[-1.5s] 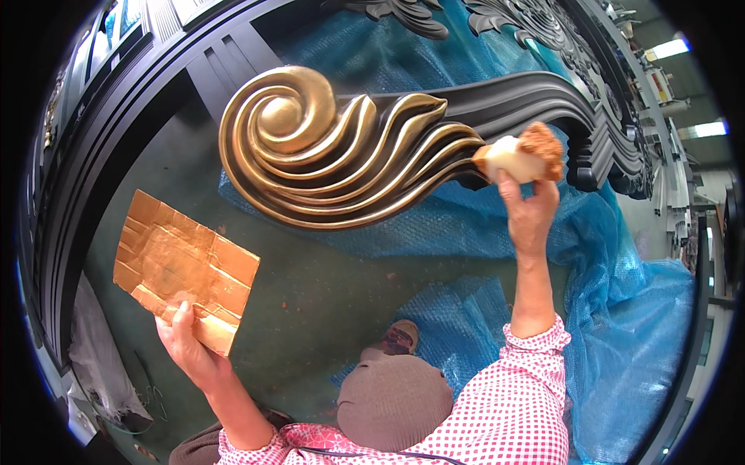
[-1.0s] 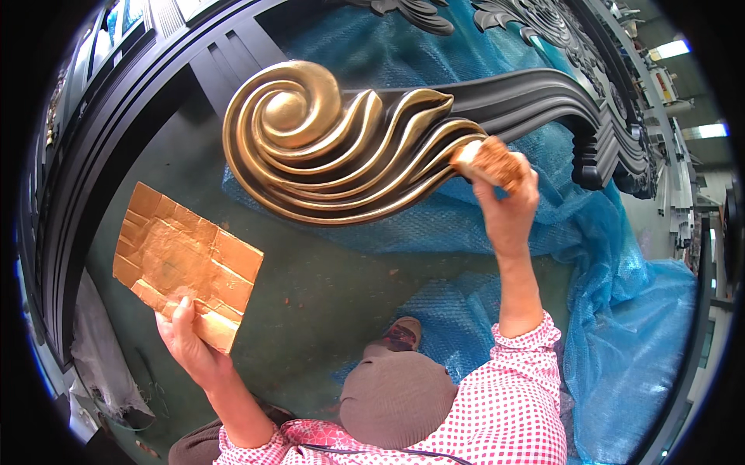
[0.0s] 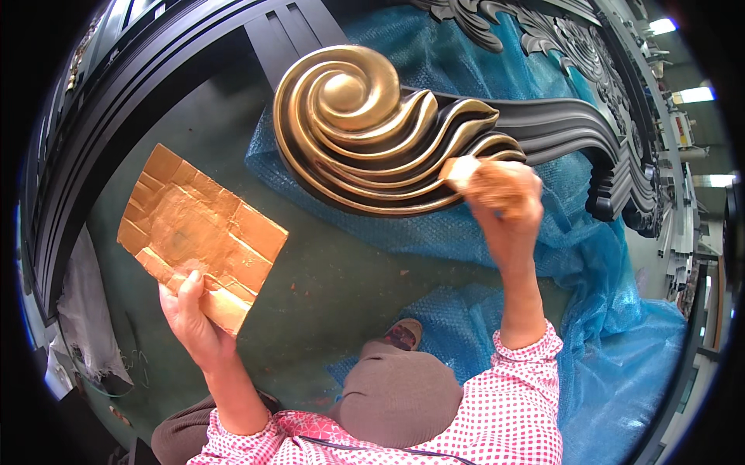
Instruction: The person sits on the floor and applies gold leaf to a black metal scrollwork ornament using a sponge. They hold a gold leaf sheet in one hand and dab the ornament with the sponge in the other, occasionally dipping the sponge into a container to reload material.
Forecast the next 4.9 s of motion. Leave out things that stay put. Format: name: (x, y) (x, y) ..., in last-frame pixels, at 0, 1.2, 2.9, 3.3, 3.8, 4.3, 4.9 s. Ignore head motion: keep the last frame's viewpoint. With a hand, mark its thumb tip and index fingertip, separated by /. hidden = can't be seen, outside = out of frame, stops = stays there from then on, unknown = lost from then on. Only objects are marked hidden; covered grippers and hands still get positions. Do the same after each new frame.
gold-stained sponge: (487, 184) (486, 113) (438, 67) (447, 60) (424, 25) (420, 22) (348, 49)
right hand: (476, 186)/(493, 165) (469, 132)/(484, 114) (427, 83)/(432, 59) (432, 82)/(438, 61) (412, 53)/(421, 37) (405, 49)/(418, 40) (360, 69)/(380, 57)

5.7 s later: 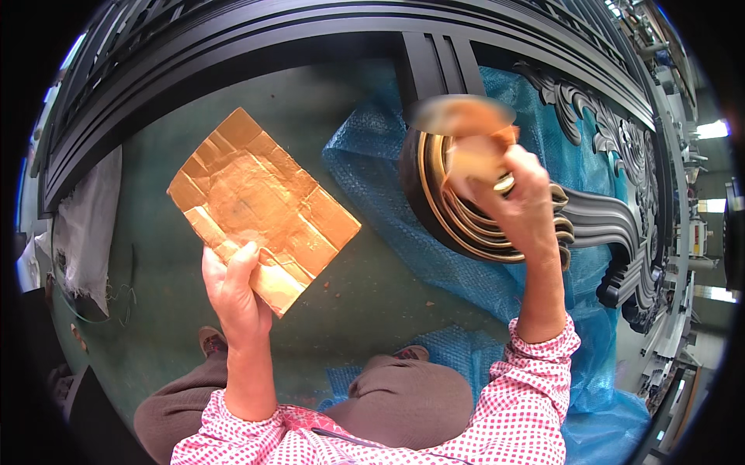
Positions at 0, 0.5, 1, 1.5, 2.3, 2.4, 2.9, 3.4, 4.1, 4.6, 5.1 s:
gold-coated cardboard sheet: (261, 209) (268, 210) (271, 209) (271, 210) (275, 211) (273, 211) (282, 209) (277, 211) (304, 195) (292, 189) (295, 192)
gold-stained sponge: (478, 149) (501, 169) (496, 190) (477, 207) (516, 248) (501, 246) (477, 239) (475, 250) (568, 253) (557, 257) (558, 262)
left hand: (249, 246)/(235, 215) (254, 245)/(241, 211) (256, 245)/(243, 212) (255, 246)/(242, 212) (256, 245)/(245, 215) (255, 245)/(244, 216) (260, 241)/(250, 215) (259, 243)/(249, 216) (297, 230)/(281, 195) (286, 231)/(269, 200) (289, 232)/(274, 201)
right hand: (468, 175)/(477, 160) (480, 188)/(492, 168) (485, 214)/(501, 189) (472, 225)/(489, 206) (492, 256)/(512, 239) (479, 255)/(501, 240) (484, 250)/(500, 238) (481, 255)/(500, 241) (555, 253)/(563, 240) (532, 257)/(550, 234) (533, 263)/(554, 241)

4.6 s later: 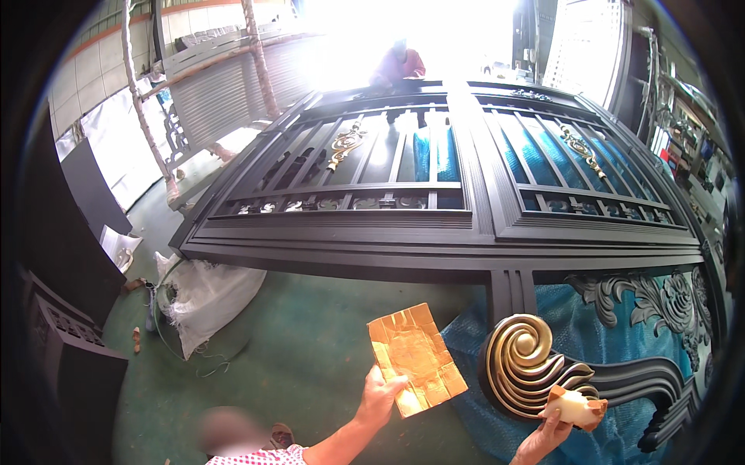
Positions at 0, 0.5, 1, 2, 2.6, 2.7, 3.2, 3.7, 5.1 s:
right hand: (556, 410)/(574, 395) (556, 413)/(576, 398) (555, 413)/(568, 399) (555, 415)/(564, 403) stops

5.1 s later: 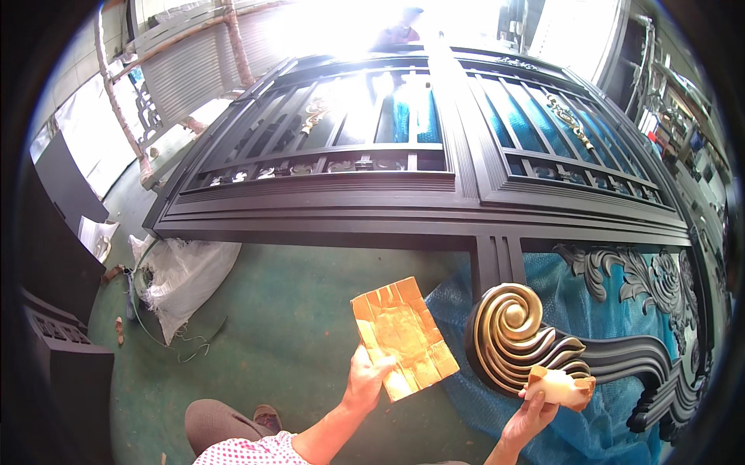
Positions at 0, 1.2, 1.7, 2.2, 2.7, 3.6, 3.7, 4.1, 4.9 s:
gold-stained sponge: (561, 388) (587, 360) (604, 353) (589, 342) (575, 338) (561, 340) (571, 335) (539, 344) (541, 340)
left hand: (392, 360)/(386, 336) (377, 357)/(374, 339) (376, 357)/(372, 336) (379, 356)/(375, 339) (380, 355)/(376, 341) (378, 357)/(374, 334) (376, 358)/(372, 335) (374, 355)/(373, 340) (374, 355)/(368, 335)
right hand: (542, 393)/(553, 378) (566, 370)/(584, 358) (587, 362)/(599, 354) (579, 356)/(590, 355) (563, 350)/(574, 346) (539, 354)/(552, 344) (549, 352)/(563, 344) (536, 356)/(550, 351) (529, 355)/(542, 343)

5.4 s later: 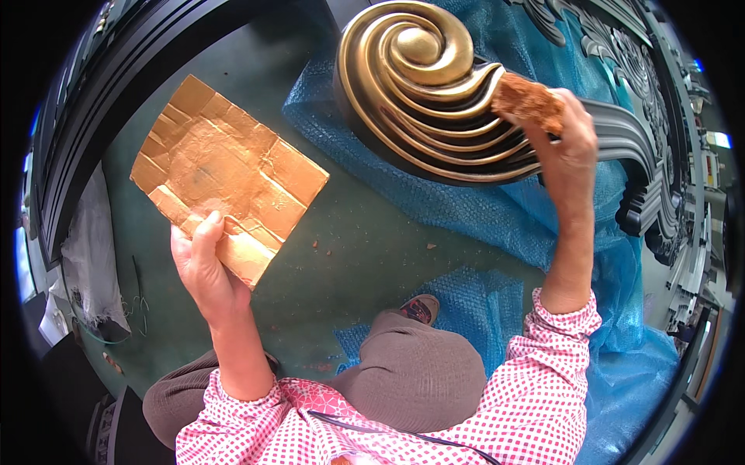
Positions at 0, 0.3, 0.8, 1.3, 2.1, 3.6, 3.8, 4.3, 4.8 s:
gold-stained sponge: (526, 103) (530, 88) (483, 86) (486, 65) (493, 66) (448, 26) (446, 61) (418, 58) (442, 120)
left hand: (209, 214)/(200, 191) (215, 215)/(203, 188) (215, 217)/(200, 190) (216, 219)/(204, 192) (219, 217)/(205, 186) (224, 219)/(210, 185) (212, 223)/(198, 191) (216, 216)/(204, 187) (210, 221)/(200, 191)
right hand: (523, 115)/(534, 97) (525, 98)/(532, 85) (483, 94)/(496, 76) (472, 92)/(487, 77) (486, 89)/(499, 72) (440, 54)/(462, 47) (435, 87)/(447, 68) (425, 94)/(440, 73) (449, 133)/(452, 110)

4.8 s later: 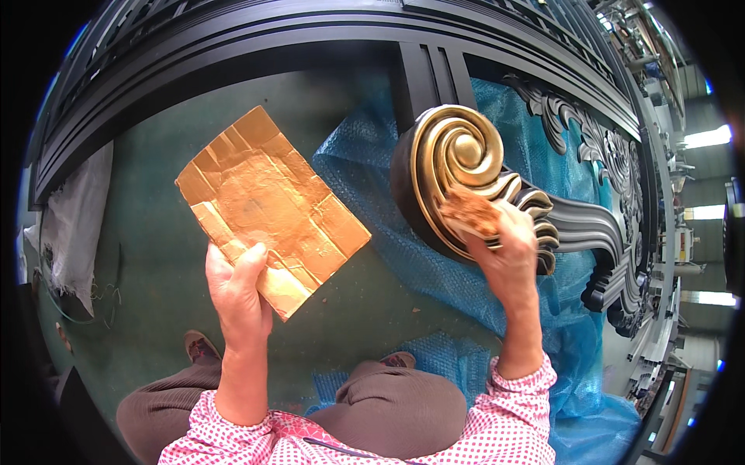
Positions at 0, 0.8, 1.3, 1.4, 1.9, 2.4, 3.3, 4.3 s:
gold-coated cardboard sheet: (271, 212) (284, 214) (281, 214) (287, 212) (289, 214) (292, 214) (294, 215) (313, 221)
gold-stained sponge: (469, 214) (480, 215) (509, 235) (490, 218) (497, 214) (482, 233) (476, 183) (477, 190)
left hand: (257, 248)/(247, 214) (267, 244)/(257, 213) (263, 244)/(254, 215) (266, 245)/(257, 216) (269, 244)/(261, 215) (273, 243)/(262, 214) (276, 248)/(264, 215) (300, 259)/(282, 218)
right hand: (472, 224)/(479, 208) (462, 232)/(481, 212) (480, 251)/(493, 231) (471, 237)/(487, 217) (476, 239)/(491, 216) (470, 251)/(488, 231) (462, 209)/(482, 194) (458, 212)/(472, 188)

